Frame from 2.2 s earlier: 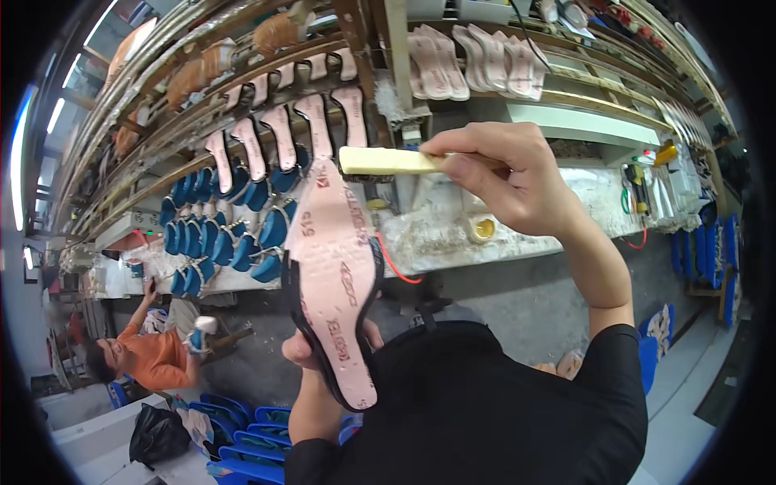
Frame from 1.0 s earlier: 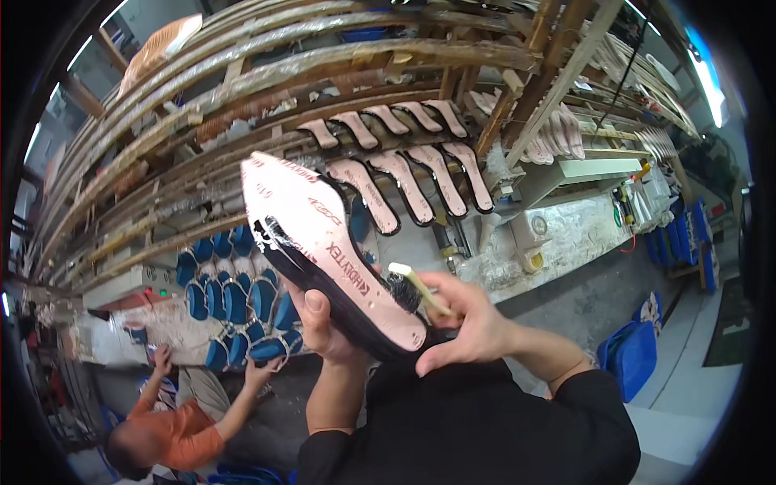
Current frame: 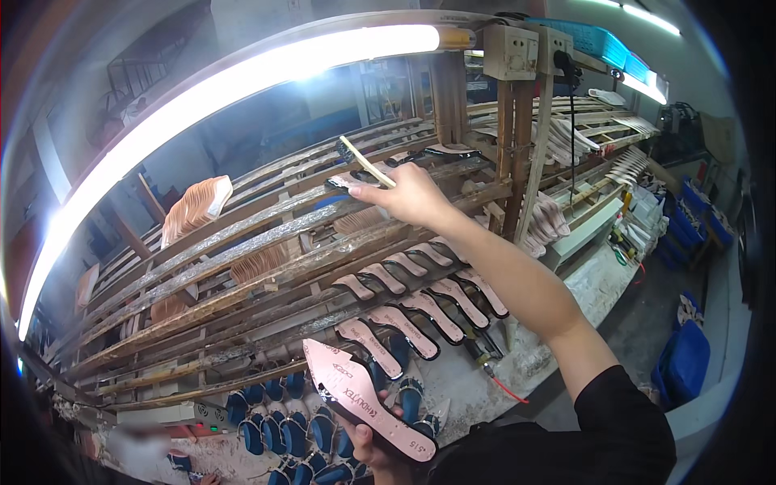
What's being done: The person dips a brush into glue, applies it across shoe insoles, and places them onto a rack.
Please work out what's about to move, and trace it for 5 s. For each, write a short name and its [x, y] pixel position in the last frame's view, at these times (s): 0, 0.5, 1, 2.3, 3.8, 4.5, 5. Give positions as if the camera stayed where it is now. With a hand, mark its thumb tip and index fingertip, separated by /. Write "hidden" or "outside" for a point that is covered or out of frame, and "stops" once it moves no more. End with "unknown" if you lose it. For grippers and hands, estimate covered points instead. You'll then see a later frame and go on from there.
cream-handled glue brush: [366, 162] [489, 285] [563, 340] [593, 323] [620, 340] [596, 340] [605, 350]
stack of pink insoles: [361, 401] [375, 428] [518, 410] [586, 358] [578, 392] [596, 370] [598, 367]
pink black-edged insole: [364, 399] [399, 417] [556, 372] [611, 331] [619, 350] [628, 338] [626, 338]
left hand: [358, 428]/[342, 392] [391, 456]/[367, 416] [530, 428]/[497, 400] [600, 373]/[571, 354] [607, 418]/[563, 393] [621, 389]/[577, 368] [614, 377]/[575, 359]
right hand: [357, 195]/[376, 193] [516, 289]/[506, 295] [572, 343]/[571, 342] [608, 330]/[602, 325] [627, 330]/[623, 328] [609, 325]/[604, 325] [615, 334]/[609, 332]

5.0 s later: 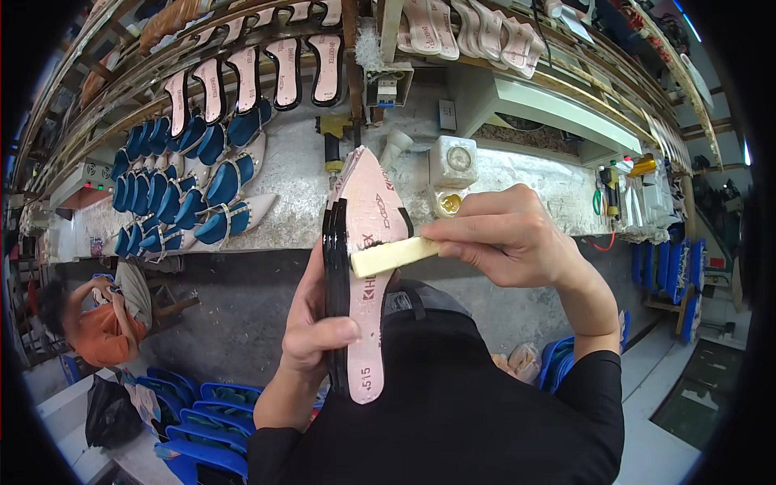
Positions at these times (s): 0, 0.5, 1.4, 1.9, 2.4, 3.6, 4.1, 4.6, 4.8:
cream-handled glue brush: [398, 255] [374, 310] [191, 132] [112, 135] [120, 157] [97, 29] [245, 71] [490, 113] [499, 110]
stack of pink insoles: [360, 273] [352, 271] [191, 234] [106, 168] [73, 132] [101, 177] [201, 184] [346, 213] [349, 213]
pink black-edged insole: [369, 273] [345, 273] [112, 223] [60, 163] [42, 128] hidden hidden hidden hidden
pink black-edged insole: hidden hidden hidden hidden hidden [102, 176] [207, 187] [355, 216] [357, 217]
left hand: [346, 323]/[352, 224] [301, 253]/[345, 221] [165, 302]/[189, 211] [89, 208]/[110, 154] [62, 154]/[81, 114] [91, 206]/[115, 159] [161, 269]/[206, 184] [313, 328]/[318, 212] [323, 327]/[334, 203]
right hand: [451, 248]/[429, 230] [427, 286]/[400, 277] [235, 118]/[218, 109] [91, 211]/[120, 143] [101, 208]/[115, 159] [82, 65]/[106, 38] [266, 152]/[228, 114] [504, 158]/[502, 129] [521, 170]/[516, 148]

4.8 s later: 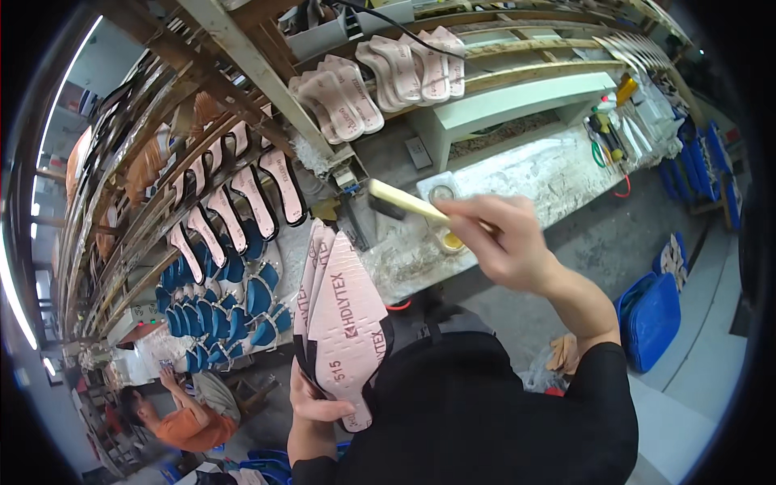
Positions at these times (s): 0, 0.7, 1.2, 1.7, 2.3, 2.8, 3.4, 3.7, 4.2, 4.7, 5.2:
cream-handled glue brush: [410, 202] [415, 219] [372, 307] [376, 317] [384, 398] [333, 325] [250, 301] [207, 263] [196, 266] [271, 297] [270, 283]
stack of pink insoles: [339, 325] [343, 319] [356, 328] [363, 338] [355, 336] [317, 332] [246, 326] [226, 313] [218, 306] [196, 294] [161, 285]
pink black-edged insole: [347, 325] [349, 318] [355, 330] [363, 342] [351, 340] [314, 335] [237, 327] [215, 317] [206, 313] [190, 290] [148, 228]
left hand: [348, 408]/[326, 321] [358, 385]/[335, 304] [360, 369]/[354, 300] [320, 321]/[370, 300] [308, 318]/[352, 295] [273, 350]/[318, 303] [231, 377]/[250, 303] [222, 366]/[228, 295] [220, 359]/[213, 289] [184, 309]/[189, 263] [147, 310]/[154, 260]
right hand: [452, 247]/[437, 234] [458, 256]/[438, 240] [418, 295]/[394, 287] [415, 296]/[392, 292] [419, 375]/[400, 372] [378, 297]/[351, 298] [280, 275]/[259, 270] [243, 268]/[230, 257] [222, 266]/[207, 254] [274, 378]/[263, 287] [222, 320]/[229, 259]

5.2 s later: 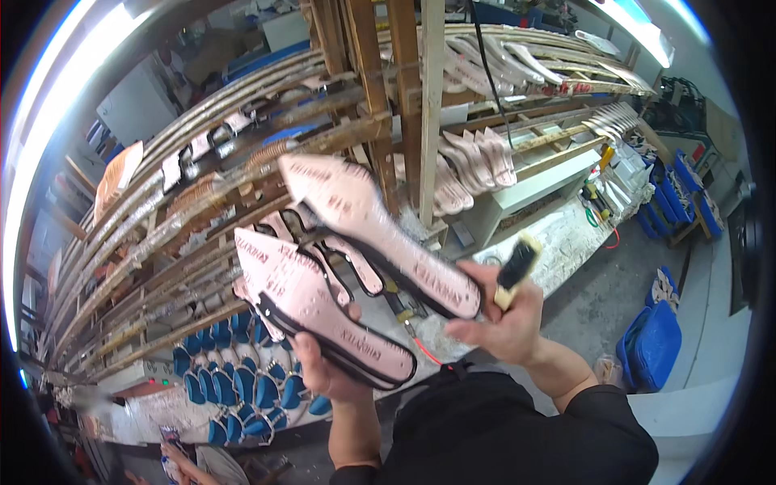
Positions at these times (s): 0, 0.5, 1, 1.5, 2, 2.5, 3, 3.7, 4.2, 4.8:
cream-handled glue brush: [515, 272] [400, 160] [545, 248] [511, 293] [498, 304] [515, 312] [546, 297] [559, 244] [552, 285] [550, 278]
stack of pink insoles: [318, 315] [331, 334] [396, 360] [474, 344] [487, 359] [485, 363] [528, 313] [528, 325] [518, 331] [517, 328]
pink black-edged insole: [378, 235] [360, 151] [372, 155] stops
pink black-edged insole: [320, 312] [334, 332] [398, 359] [475, 343] [489, 358] [489, 361] [532, 312] [532, 324] [520, 330] [519, 327]
left hand: [293, 342]/[301, 289] [315, 369]/[318, 315] [394, 376]/[381, 344] [490, 362]/[455, 334] [499, 368]/[467, 348] [499, 370]/[467, 346] [547, 341]/[510, 306] [552, 368]/[514, 323] [545, 370]/[506, 326] [544, 353]/[500, 322]
right hand: [438, 328]/[450, 273] [372, 211]/[402, 178] [556, 255]/[547, 258] [528, 293]/[526, 296] [510, 302]/[510, 301] [528, 311]/[524, 315] [560, 288]/[553, 282] [572, 246]/[566, 240] [565, 271]/[557, 267] [568, 275]/[561, 272]

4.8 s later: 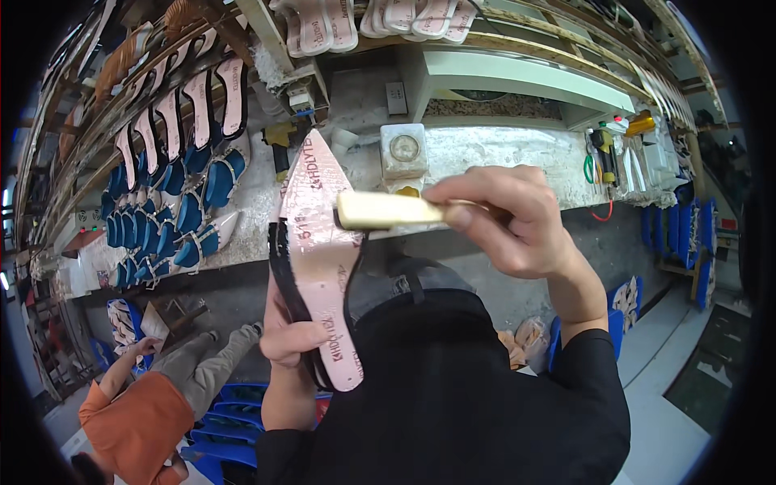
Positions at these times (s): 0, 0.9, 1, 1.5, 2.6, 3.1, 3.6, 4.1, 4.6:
cream-handled glue brush: [390, 210] [388, 282] [379, 241] [338, 204] [367, 326] [240, 240] [120, 247] [88, 253] [90, 252]
stack of pink insoles: [315, 261] [330, 258] [340, 259] [325, 262] [306, 266] [251, 278] [156, 255] [108, 233] [111, 212]
pink black-edged insole: [321, 261] [333, 259] [342, 261] [325, 263] [304, 269] [241, 283] [140, 257] [96, 235] [100, 214]
left hand: [321, 329]/[311, 237] [331, 324]/[309, 217] [325, 323]/[316, 208] [308, 321]/[306, 207] [254, 246]/[290, 215] [198, 292]/[223, 227] [123, 264]/[144, 224] [93, 241]/[99, 208] [90, 229]/[112, 183]
right hand: [440, 224]/[422, 212] [431, 267]/[411, 255] [430, 235]/[410, 220] [403, 205]/[379, 191] [395, 302]/[371, 273] [294, 216]/[274, 201] [128, 232]/[124, 222] [94, 246]/[93, 232] [90, 227]/[92, 213]

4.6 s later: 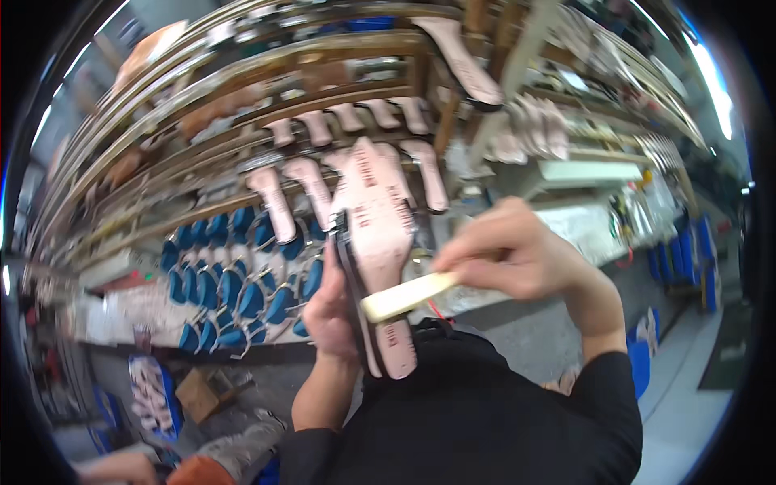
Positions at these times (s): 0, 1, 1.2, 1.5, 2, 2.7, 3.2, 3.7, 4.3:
cream-handled glue brush: [410, 295] [493, 135] [465, 102] [423, 79] [516, 272] [606, 279] [586, 292] [608, 262] [573, 298]
stack of pink insoles: [372, 257] [353, 221] [348, 259] [342, 278] [463, 295] [559, 308] [533, 305] [554, 303] [562, 314]
pink black-edged insole: [380, 255] [433, 74] [431, 54] [437, 54] [453, 55] [453, 55] [453, 55] [453, 55] hidden
left hand: [339, 269]/[352, 225] [327, 243]/[339, 191] [323, 280]/[334, 242] [345, 284]/[363, 260] [448, 348]/[444, 274] [557, 381]/[554, 301] [546, 363]/[519, 296] [563, 349]/[539, 293] [571, 347]/[545, 290]
right hand: [466, 265]/[446, 252] [457, 153]/[479, 122] [434, 125]/[458, 104] [411, 115]/[456, 92] [546, 292]/[543, 276] [617, 277]/[619, 263] [600, 289]/[605, 274] [616, 278]/[620, 262] [591, 299]/[589, 288]

